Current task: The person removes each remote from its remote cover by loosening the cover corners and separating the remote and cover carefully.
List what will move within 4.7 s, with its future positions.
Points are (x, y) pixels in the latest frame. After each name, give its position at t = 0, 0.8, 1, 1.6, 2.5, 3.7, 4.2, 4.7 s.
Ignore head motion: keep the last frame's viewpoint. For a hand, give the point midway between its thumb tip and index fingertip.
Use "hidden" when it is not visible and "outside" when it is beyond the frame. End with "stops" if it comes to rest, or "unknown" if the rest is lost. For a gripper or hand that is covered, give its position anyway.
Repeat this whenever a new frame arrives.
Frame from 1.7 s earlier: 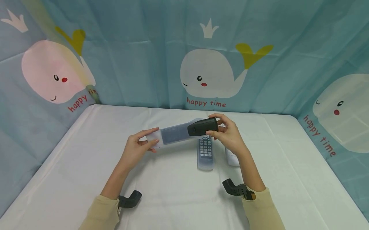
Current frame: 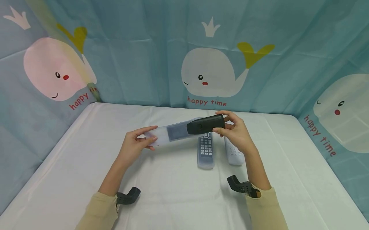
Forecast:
black remote control: (196, 128) (198, 127) (200, 126) (203, 125) (208, 123) (205, 123) (199, 126) (198, 125)
translucent silicone remote cover: (172, 132) (171, 133) (170, 132) (169, 132) (168, 132) (171, 139) (167, 143) (165, 143)
left hand: (152, 134) (149, 133) (148, 133) (147, 133) (147, 134) (160, 141) (162, 138) (161, 137)
right hand: (212, 121) (215, 121) (216, 121) (220, 120) (225, 119) (221, 119) (215, 120) (215, 117)

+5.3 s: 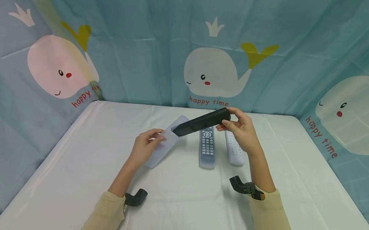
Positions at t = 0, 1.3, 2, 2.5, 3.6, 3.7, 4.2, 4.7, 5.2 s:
black remote control: (201, 123) (204, 119) (199, 121) (197, 124) (190, 131) (189, 132) (187, 135) (184, 138) (181, 140)
translucent silicone remote cover: (164, 141) (154, 134) (151, 133) (149, 133) (147, 132) (147, 132) (141, 132) (131, 133) (116, 135)
left hand: (159, 135) (145, 128) (142, 127) (140, 127) (138, 127) (138, 126) (133, 126) (121, 125) (105, 128)
right hand: (220, 115) (217, 118) (208, 122) (203, 122) (193, 135) (191, 136) (187, 139) (183, 144) (181, 148)

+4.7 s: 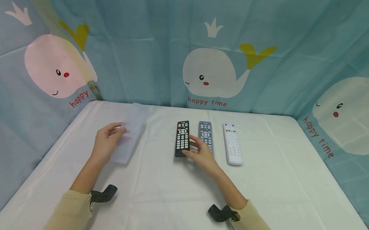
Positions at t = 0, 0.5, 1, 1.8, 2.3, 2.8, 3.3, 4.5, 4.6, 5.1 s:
translucent silicone remote cover: (130, 133) (115, 135) (103, 136) (94, 140) (92, 141) (90, 142) stops
left hand: (119, 125) (104, 128) (93, 129) (81, 135) unknown
right hand: (182, 144) (179, 148) (178, 150) (178, 151) (178, 151) (179, 152) (179, 153) (181, 150) (182, 149) (188, 143)

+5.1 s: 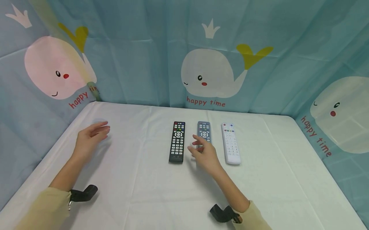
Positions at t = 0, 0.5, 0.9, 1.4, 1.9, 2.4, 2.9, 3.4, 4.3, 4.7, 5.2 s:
left hand: (104, 126) (120, 126) (131, 125) (149, 124) (165, 124) (179, 126) (189, 128) (195, 131) (197, 139) stops
right hand: (187, 143) (194, 137) (201, 134) (207, 132) (210, 131) (213, 131) (213, 131) (212, 132) (208, 140) stops

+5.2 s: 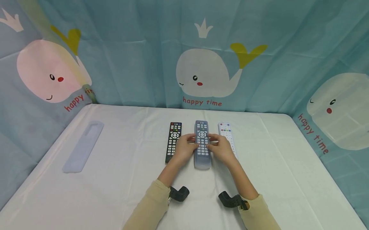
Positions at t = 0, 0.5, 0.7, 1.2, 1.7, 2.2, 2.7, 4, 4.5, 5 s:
black remote in translucent cover: (202, 144) (203, 142) (204, 141) (204, 140) (205, 140) (205, 138) (206, 135) (206, 130) stops
left hand: (194, 140) (195, 138) (195, 138) (195, 139) (195, 137) (194, 135) (195, 132) (195, 126) stops
right hand: (204, 141) (206, 138) (206, 137) (207, 137) (208, 135) (208, 134) (209, 130) (212, 124) (212, 126) (209, 128)

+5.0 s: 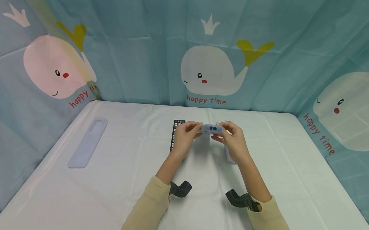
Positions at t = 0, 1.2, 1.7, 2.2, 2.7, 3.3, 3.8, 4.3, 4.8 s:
black remote in translucent cover: (211, 128) (208, 132) (208, 133) (208, 135) (208, 137) (208, 138) (208, 137) stops

